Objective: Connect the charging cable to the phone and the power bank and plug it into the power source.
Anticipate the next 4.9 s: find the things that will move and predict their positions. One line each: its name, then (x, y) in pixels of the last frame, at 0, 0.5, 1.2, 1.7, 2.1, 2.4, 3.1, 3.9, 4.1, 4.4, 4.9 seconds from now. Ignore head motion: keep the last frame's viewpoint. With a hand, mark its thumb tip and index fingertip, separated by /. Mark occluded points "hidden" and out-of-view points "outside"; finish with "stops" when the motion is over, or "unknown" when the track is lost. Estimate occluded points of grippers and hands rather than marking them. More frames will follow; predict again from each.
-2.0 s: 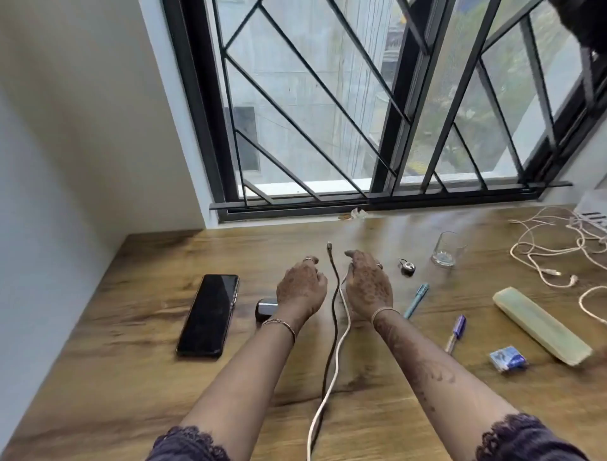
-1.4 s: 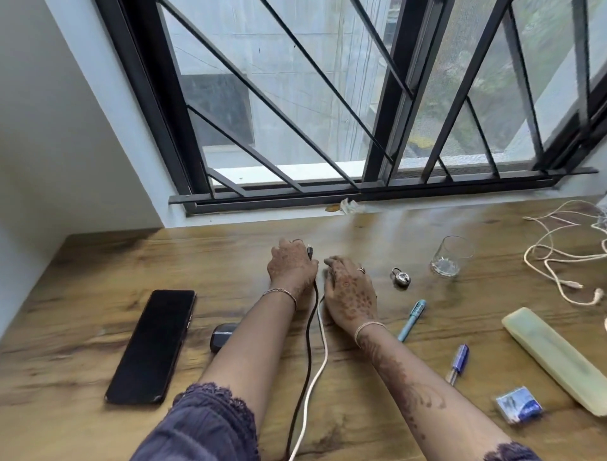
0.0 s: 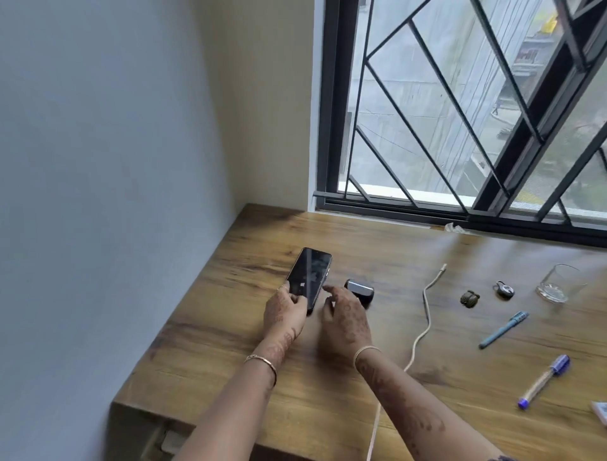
black charging cable: (311, 353) (270, 357) (295, 313) (289, 366) (286, 369) (287, 374) (277, 385) (278, 377) (282, 376) (285, 373) (286, 374)
left hand: (301, 298)/(296, 289) (287, 306)/(283, 297) (293, 320)/(296, 316) (300, 312)/(299, 315) stops
right hand: (328, 300)/(323, 285) (315, 300)/(313, 291) (311, 287)/(313, 290) (307, 290)/(312, 291) (307, 292)/(313, 290) (307, 294)/(314, 293) (306, 293)/(314, 292) (301, 293)/(312, 296) (304, 290)/(313, 294) (309, 287)/(312, 297) (318, 288)/(321, 293)

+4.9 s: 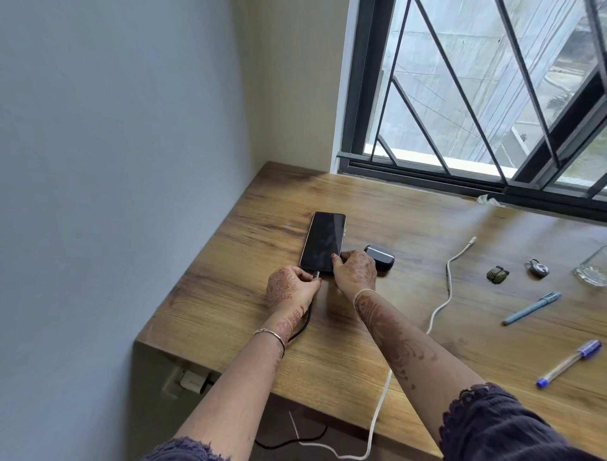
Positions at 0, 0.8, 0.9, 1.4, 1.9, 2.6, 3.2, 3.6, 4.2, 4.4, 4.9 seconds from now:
white charging cable: (434, 313) (434, 313) (434, 313) (434, 313) (436, 311) (435, 347) (372, 376) (370, 373) (373, 365) stops
left hand: (321, 275)/(314, 279) (340, 263)/(329, 267) (358, 263)/(348, 268) (438, 268)/(437, 266) (468, 250)/(458, 250) (436, 266)/(434, 265) (372, 274)/(375, 279) (366, 276)/(374, 279) (372, 269)/(376, 271) stops
right hand: (337, 251)/(340, 257) (355, 263)/(357, 264) (377, 266)/(377, 269) (474, 280)/(468, 274) (478, 273)/(471, 263) (459, 275)/(452, 265) (390, 280)/(400, 257) (372, 267)/(382, 250) (378, 267)/(383, 249) stops

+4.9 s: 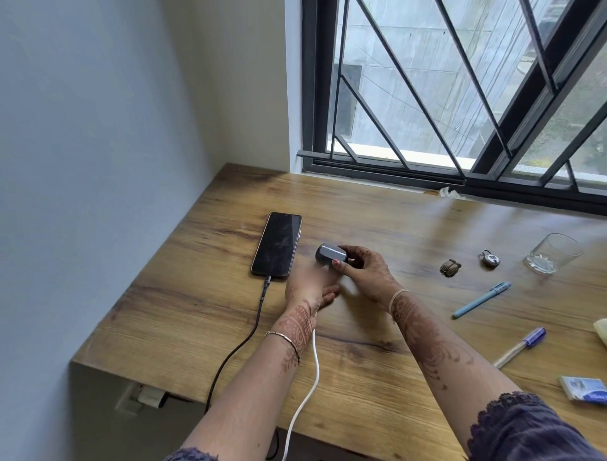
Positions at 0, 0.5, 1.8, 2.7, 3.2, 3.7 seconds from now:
white charging cable: (318, 374) (317, 378) (323, 377) (321, 377) (313, 404) (313, 404)
left hand: (327, 268)/(330, 270) (329, 270)/(328, 273) (340, 272)/(335, 280) (338, 272)/(328, 274) (275, 314)/(274, 307) (129, 418)/(135, 407)
right hand: (332, 265)/(336, 250) (333, 269)/(335, 252) (343, 267)/(341, 247) (339, 278)/(354, 246) (289, 319)/(310, 298) (150, 441)/(141, 425)

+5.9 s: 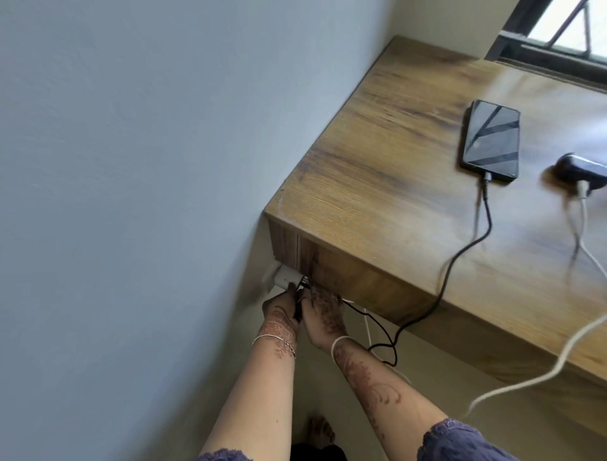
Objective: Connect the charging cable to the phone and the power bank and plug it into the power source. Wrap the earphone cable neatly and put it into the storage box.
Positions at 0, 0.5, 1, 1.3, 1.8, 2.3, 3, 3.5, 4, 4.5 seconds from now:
black smartphone: (491, 140) (491, 140) (491, 140) (491, 140) (491, 140) (495, 137) (500, 132) (502, 131) (510, 126) (511, 125)
right hand: (306, 295)/(304, 282) (330, 337)/(335, 311) (485, 288)/(471, 257) (560, 199)/(538, 183) (550, 157)/(546, 146) (547, 144)/(529, 140) (524, 156)/(534, 143) (519, 158)/(529, 144) (531, 154)/(542, 135) (531, 153)/(544, 134)

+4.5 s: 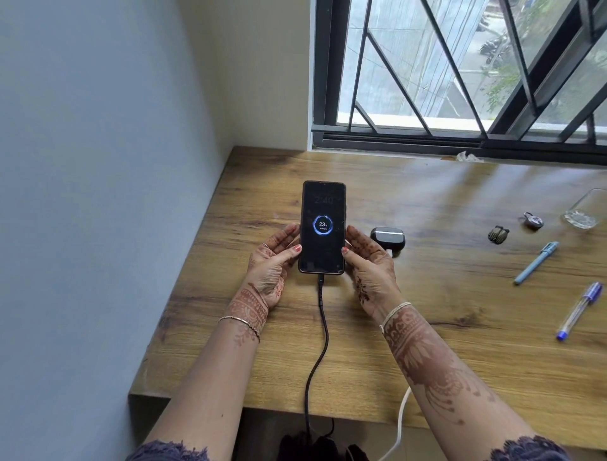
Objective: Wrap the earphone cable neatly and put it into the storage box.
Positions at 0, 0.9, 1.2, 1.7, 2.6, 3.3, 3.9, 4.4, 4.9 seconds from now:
black smartphone: (322, 227) (322, 227) (323, 227) (323, 228) (322, 239) stops
left hand: (302, 249)/(299, 227) (301, 248)/(299, 227) (301, 248)/(299, 227) (301, 249)/(299, 227) (300, 253)/(302, 234) (306, 245)/(301, 223) (377, 249)/(376, 232) (378, 247)/(373, 224) (394, 251)/(386, 224)
right hand: (339, 249)/(344, 230) (340, 250)/(345, 231) (340, 251)/(345, 231) (340, 250)/(344, 231) (342, 256)/(343, 238) (348, 250)/(346, 235) (408, 241)/(410, 233) (406, 240)/(404, 225) (420, 243)/(419, 224)

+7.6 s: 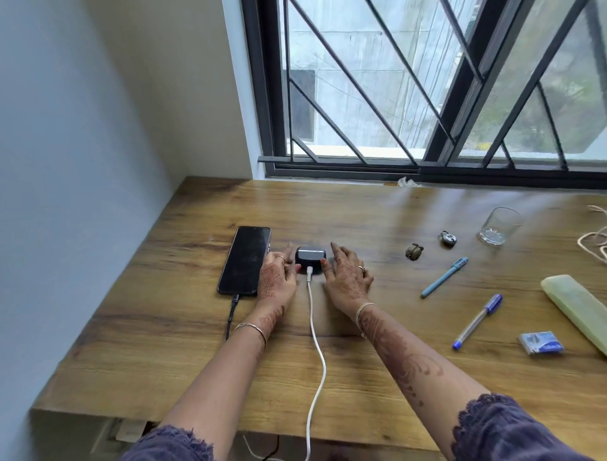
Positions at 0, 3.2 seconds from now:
white wired earphones: (594, 240) outside
left hand: (298, 267)/(293, 244) outside
right hand: (324, 259)/(332, 242) outside

